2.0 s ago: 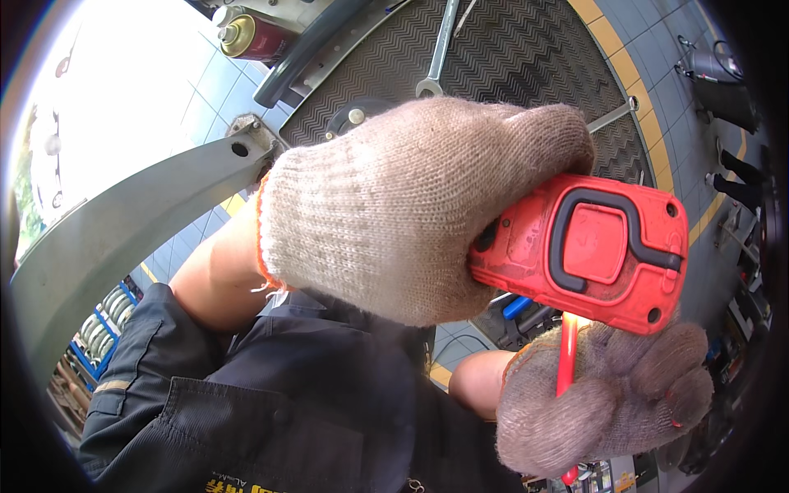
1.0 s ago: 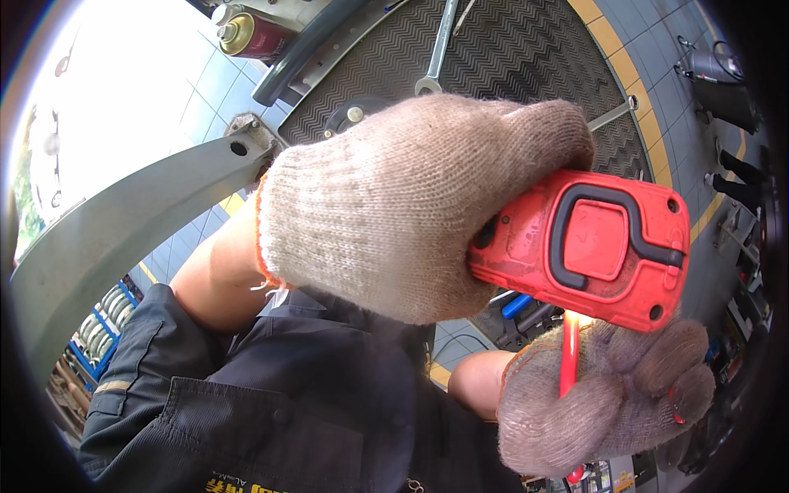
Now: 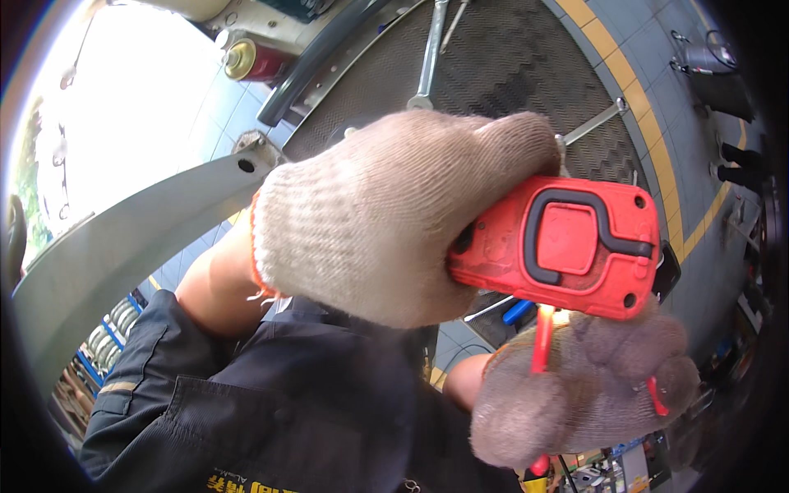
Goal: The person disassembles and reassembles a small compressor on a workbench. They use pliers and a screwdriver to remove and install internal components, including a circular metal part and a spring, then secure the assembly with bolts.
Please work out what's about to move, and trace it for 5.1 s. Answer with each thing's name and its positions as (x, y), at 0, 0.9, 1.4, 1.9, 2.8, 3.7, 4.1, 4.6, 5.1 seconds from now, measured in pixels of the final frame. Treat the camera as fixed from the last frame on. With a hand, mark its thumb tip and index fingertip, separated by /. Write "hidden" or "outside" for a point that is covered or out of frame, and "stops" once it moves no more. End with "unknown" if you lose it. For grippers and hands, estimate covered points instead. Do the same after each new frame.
red work light: (555, 246) (559, 240) (566, 228) (523, 162) (499, 177) (477, 142) (368, 160) (333, 163) (361, 46)
red-handled snap ring pliers: (544, 345) (532, 341) (543, 334) (567, 322) (549, 316) (658, 437) (594, 257) (590, 277) (590, 277)
large screwdriver with blue and clear handle: hidden hidden hidden (515, 304) (515, 304) (515, 304) (515, 304) (516, 307) (511, 289)
left hand: (460, 266)/(537, 179) (490, 265)/(555, 184) (488, 251)/(558, 169) (482, 217)/(501, 118) (459, 239)/(472, 140) (466, 234)/(462, 136) (405, 242)/(387, 155) (372, 223)/(341, 142) (350, 84)/(335, 67)
right hand: (551, 442)/(621, 368) (514, 427)/(585, 379) (511, 407)/(598, 370) (524, 368)/(632, 330) (519, 355)/(636, 297) unknown

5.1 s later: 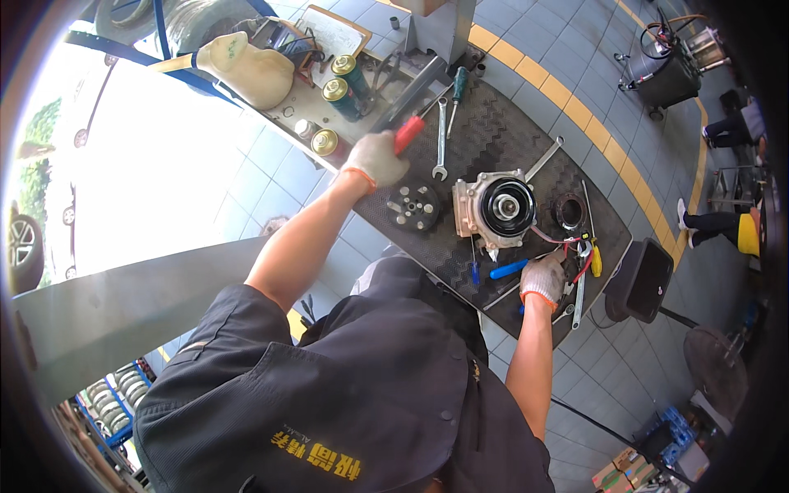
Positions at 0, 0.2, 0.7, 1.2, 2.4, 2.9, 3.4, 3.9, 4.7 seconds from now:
red work light: (404, 136) (416, 144) (412, 149) (412, 158) stops
large screwdriver with blue and clear handle: (525, 282) (524, 281) (607, 276) (568, 221) (570, 244) (557, 201) (552, 195) (536, 169) (541, 178)
left hand: (401, 159)/(389, 150) (407, 165)/(394, 144) (417, 161)/(402, 126) (508, 278)/(510, 264) (561, 296)/(571, 251) (572, 270)/(574, 240) (507, 263)/(491, 178) (512, 248)/(498, 172) (551, 215)/(552, 195)
right hand: (538, 260)/(555, 260) (536, 264)/(560, 263) (621, 321)/(631, 311) (573, 271)/(593, 274) (652, 216)/(659, 196) (584, 198)/(584, 197) (629, 216)/(602, 237) (616, 176)/(606, 200) (594, 143)/(575, 116)

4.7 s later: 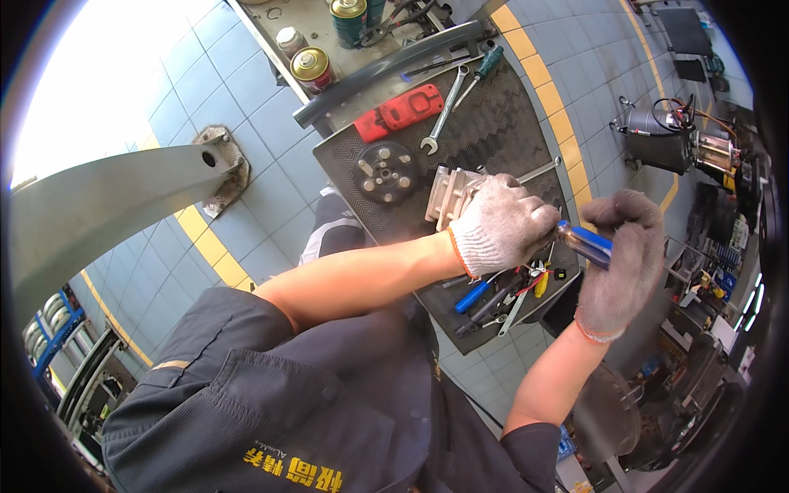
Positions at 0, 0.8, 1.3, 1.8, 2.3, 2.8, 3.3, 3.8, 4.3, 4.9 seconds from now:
large screwdriver with blue and clear handle: (572, 234) (570, 234) (552, 242) (528, 230) (535, 239) (541, 248) (530, 246) (539, 252) (548, 257) (544, 264)
left hand: (532, 239)/(543, 223) (536, 246)/(542, 211) (470, 257)/(469, 183) (480, 254)/(485, 180) (538, 252)/(541, 217) (527, 239)/(528, 223) (522, 241)/(523, 224) (542, 281)/(551, 255) (537, 265)/(530, 256) (526, 260)/(528, 254)
right hand: (636, 232)/(630, 192) (620, 220)/(606, 223) (623, 251)/(603, 245) (604, 212)/(581, 217) (568, 250)/(561, 233) (553, 272)/(550, 217) (536, 241)/(538, 253) (532, 253)/(531, 262) (673, 306)/(680, 252) (613, 272)/(618, 246)

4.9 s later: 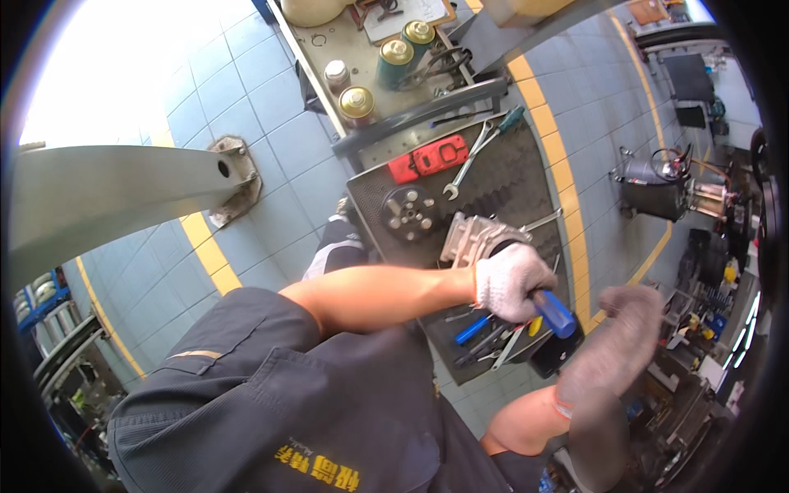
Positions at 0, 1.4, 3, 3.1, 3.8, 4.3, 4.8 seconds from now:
large screwdriver with blue and clear handle: (546, 304) (546, 303) (533, 330) (533, 331) (538, 338) (538, 328) (564, 316)
left hand: (531, 301)/(533, 296) (484, 294)/(512, 229) (521, 341)/(534, 325) (524, 340)/(532, 325) (527, 342)/(529, 329) (525, 339)/(537, 326) (492, 296)/(529, 239)
right hand: (608, 313)/(612, 292) (586, 359)/(571, 351) (558, 345)/(554, 335) (556, 340)/(552, 336) (628, 342)/(640, 317) (608, 382)/(590, 368) (636, 359)/(593, 362)

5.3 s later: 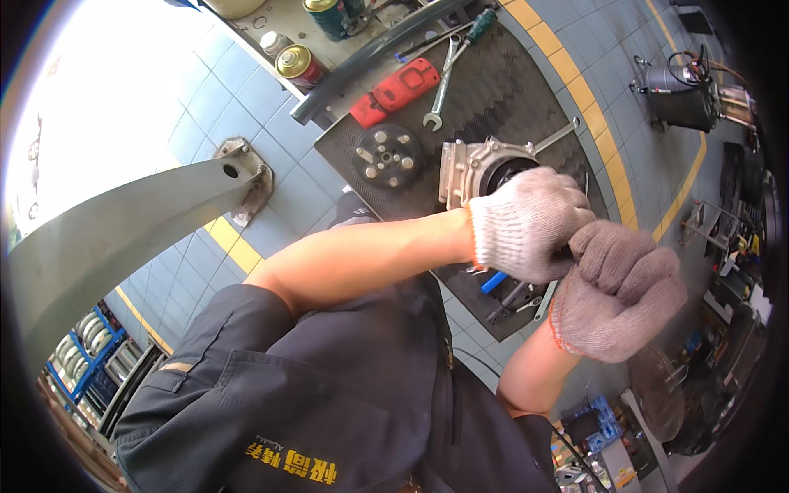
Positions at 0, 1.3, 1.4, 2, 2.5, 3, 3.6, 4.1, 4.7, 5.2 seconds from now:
large screwdriver with blue and clear handle: hidden (617, 230) (624, 235) (600, 251) (593, 242) (599, 244) (605, 231) (525, 255) hidden hidden
left hand: (563, 265)/(575, 238) (521, 229)/(548, 150) (513, 223)/(533, 140) (522, 224)/(554, 160) (579, 254)/(578, 235) (580, 254)/(576, 238) (559, 235)/(574, 198) (489, 216)/(528, 157) (475, 223)/(518, 144) (484, 217)/(518, 157)
right hand: (680, 286)/(626, 296) (680, 295)/(637, 290) (681, 291)/(635, 286) (653, 226)/(616, 247) (638, 222)/(614, 205) (703, 244)/(716, 193) (588, 233)/(612, 214) (519, 239)/(528, 244) (477, 198)/(531, 156) (484, 204)/(535, 171)

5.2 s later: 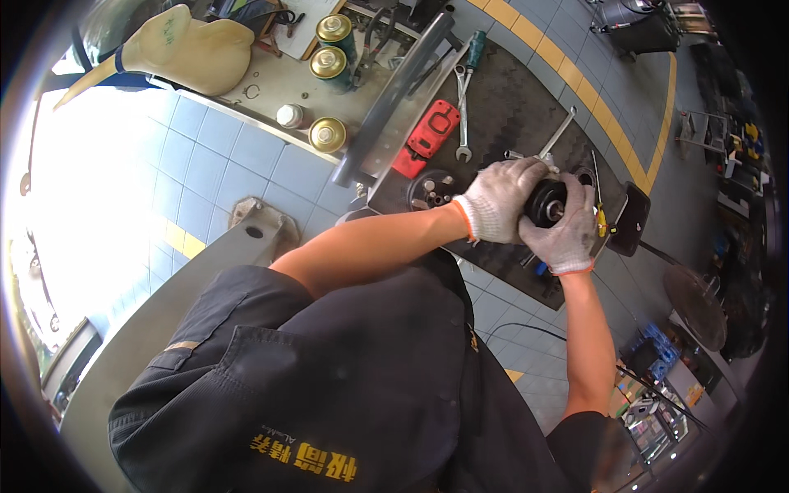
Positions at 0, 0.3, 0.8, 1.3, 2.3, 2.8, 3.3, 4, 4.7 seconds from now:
black compressor pulley: hidden hidden hidden hidden (409, 195) (543, 295) (591, 242) (553, 206) (555, 206)
left hand: (530, 224)/(546, 165) (509, 228)/(523, 160) (417, 218)/(447, 180) (425, 218)/(452, 179) (364, 181)/(377, 163) (432, 227)/(453, 190) (444, 219)/(458, 178) (537, 207)/(533, 165) (547, 205)/(537, 172)
right hand: (527, 213)/(562, 173) (536, 228)/(588, 195) (513, 278)/(546, 264) (482, 282)/(505, 256) (408, 226)/(455, 179) (595, 320)/(536, 243) (553, 263)/(620, 205) (539, 231)/(574, 164) (539, 233)/(580, 162)

